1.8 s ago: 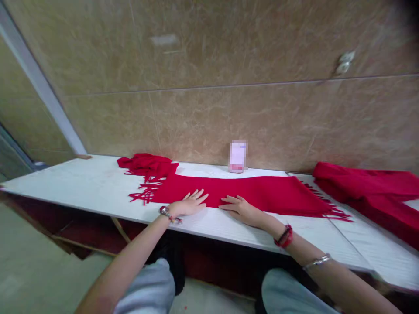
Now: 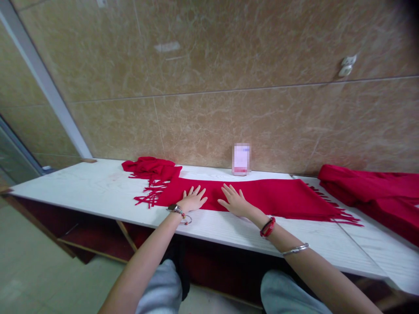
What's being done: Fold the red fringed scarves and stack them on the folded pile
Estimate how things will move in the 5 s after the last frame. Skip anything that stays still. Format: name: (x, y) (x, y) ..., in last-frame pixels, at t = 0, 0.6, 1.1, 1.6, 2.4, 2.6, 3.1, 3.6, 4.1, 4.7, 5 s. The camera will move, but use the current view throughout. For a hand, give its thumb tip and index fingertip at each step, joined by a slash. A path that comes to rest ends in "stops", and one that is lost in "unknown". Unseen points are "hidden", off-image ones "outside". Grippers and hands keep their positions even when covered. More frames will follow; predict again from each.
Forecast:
left hand: (207, 198)/(205, 190) (205, 208)/(204, 195) (197, 203)/(207, 205) (203, 202)/(207, 203) (198, 202)/(204, 208) (197, 202)/(205, 208) (199, 205)/(207, 208) (202, 197)/(200, 189) (216, 196)/(219, 189) (207, 181)/(208, 178) (208, 181)/(210, 176)
right hand: (218, 201)/(220, 189) (214, 210)/(211, 201) (217, 210)/(212, 207) (217, 207)/(213, 203) (214, 208)/(215, 210) (213, 208)/(214, 211) (220, 215)/(210, 212) (217, 221)/(210, 212) (218, 222)/(211, 212) (219, 219)/(213, 206) (218, 221)/(213, 209)

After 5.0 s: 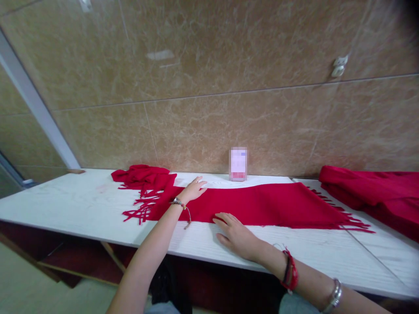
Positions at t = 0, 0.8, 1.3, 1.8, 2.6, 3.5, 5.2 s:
left hand: (206, 188)/(208, 183) (212, 190)/(216, 183) (212, 184)/(215, 180) (214, 199)/(217, 192) (213, 200)/(215, 192) (211, 197)/(213, 191) (181, 205)/(177, 195)
right hand: (219, 234)/(212, 221) (217, 233)/(212, 219) (217, 233)/(212, 219) (219, 230)/(213, 220) (217, 211)/(220, 198) (247, 213)/(243, 199) (219, 224)/(216, 209)

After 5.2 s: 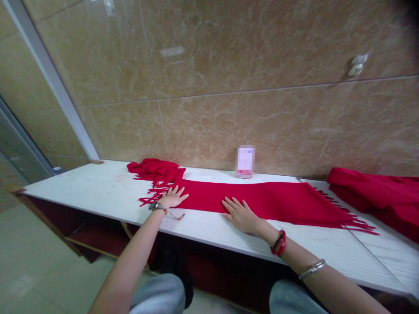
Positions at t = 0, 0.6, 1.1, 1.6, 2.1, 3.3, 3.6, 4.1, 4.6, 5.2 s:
red fringed scarf: (251, 197) (251, 197) (251, 197) (240, 194) (239, 194) (281, 203) (278, 206) (268, 207) stops
left hand: (188, 196)/(184, 188) (188, 190)/(189, 182) (204, 191)/(206, 185) (219, 184)/(219, 185) (222, 180)/(221, 182) (306, 179)/(303, 181) (306, 184)/(300, 188) (254, 184)/(255, 178) (239, 196)/(242, 197) (243, 195)/(247, 194)
right hand: (223, 215)/(221, 202) (208, 211)/(208, 199) (224, 210)/(222, 210) (221, 210)/(219, 212) (222, 209)/(221, 212) (348, 213)/(327, 198) (345, 219)/(320, 204) (297, 198)/(291, 185) (267, 200)/(265, 192) (267, 201)/(265, 191)

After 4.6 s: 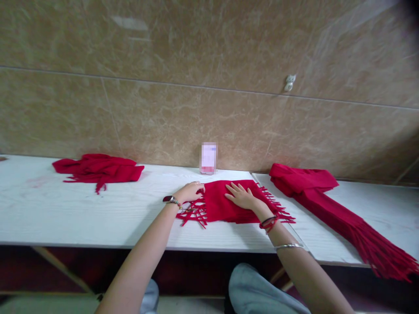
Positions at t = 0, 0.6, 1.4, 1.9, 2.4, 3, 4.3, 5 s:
left hand: (201, 195)/(204, 195) (205, 193)/(209, 192) (201, 188)/(204, 189) (179, 183)/(181, 183) (189, 190)/(193, 194) (188, 188)/(193, 192) (193, 191)/(202, 195) (196, 199)/(207, 201)

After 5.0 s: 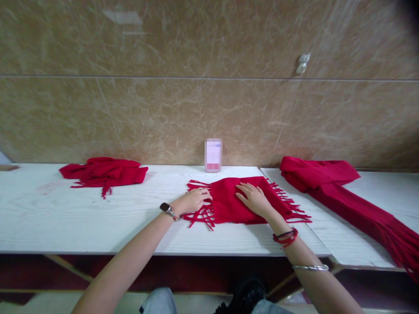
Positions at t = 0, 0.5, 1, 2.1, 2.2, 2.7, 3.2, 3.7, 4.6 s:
red fringed scarf: (236, 201) (236, 201) (236, 201) (236, 201) (236, 201) (236, 201) (236, 201) (236, 201) (245, 198)
left hand: (202, 199)/(214, 201) (199, 200)/(210, 204) (188, 193)/(199, 197) (194, 202)/(204, 209) (204, 213)/(214, 220) (192, 200)/(204, 208) (187, 196)/(184, 201) (203, 186)/(208, 183) (211, 184)/(214, 182)
right hand: (237, 194)/(236, 187) (237, 194)/(236, 187) (237, 194)/(236, 187) (238, 193)/(236, 186) (236, 194)/(231, 186) (228, 206)/(221, 203) (237, 197)/(233, 190) (220, 220)/(215, 219) (222, 213)/(216, 213)

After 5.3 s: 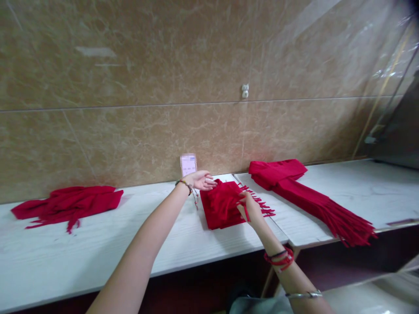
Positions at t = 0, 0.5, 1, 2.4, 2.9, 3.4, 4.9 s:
left hand: (209, 175)/(211, 178) (209, 194)/(213, 188) (209, 199)/(213, 194) (217, 215)/(224, 211) (215, 209)/(221, 201) (215, 209)/(221, 206) (216, 212)/(222, 206)
right hand: (239, 202)/(235, 194) (215, 198)/(210, 194) unknown

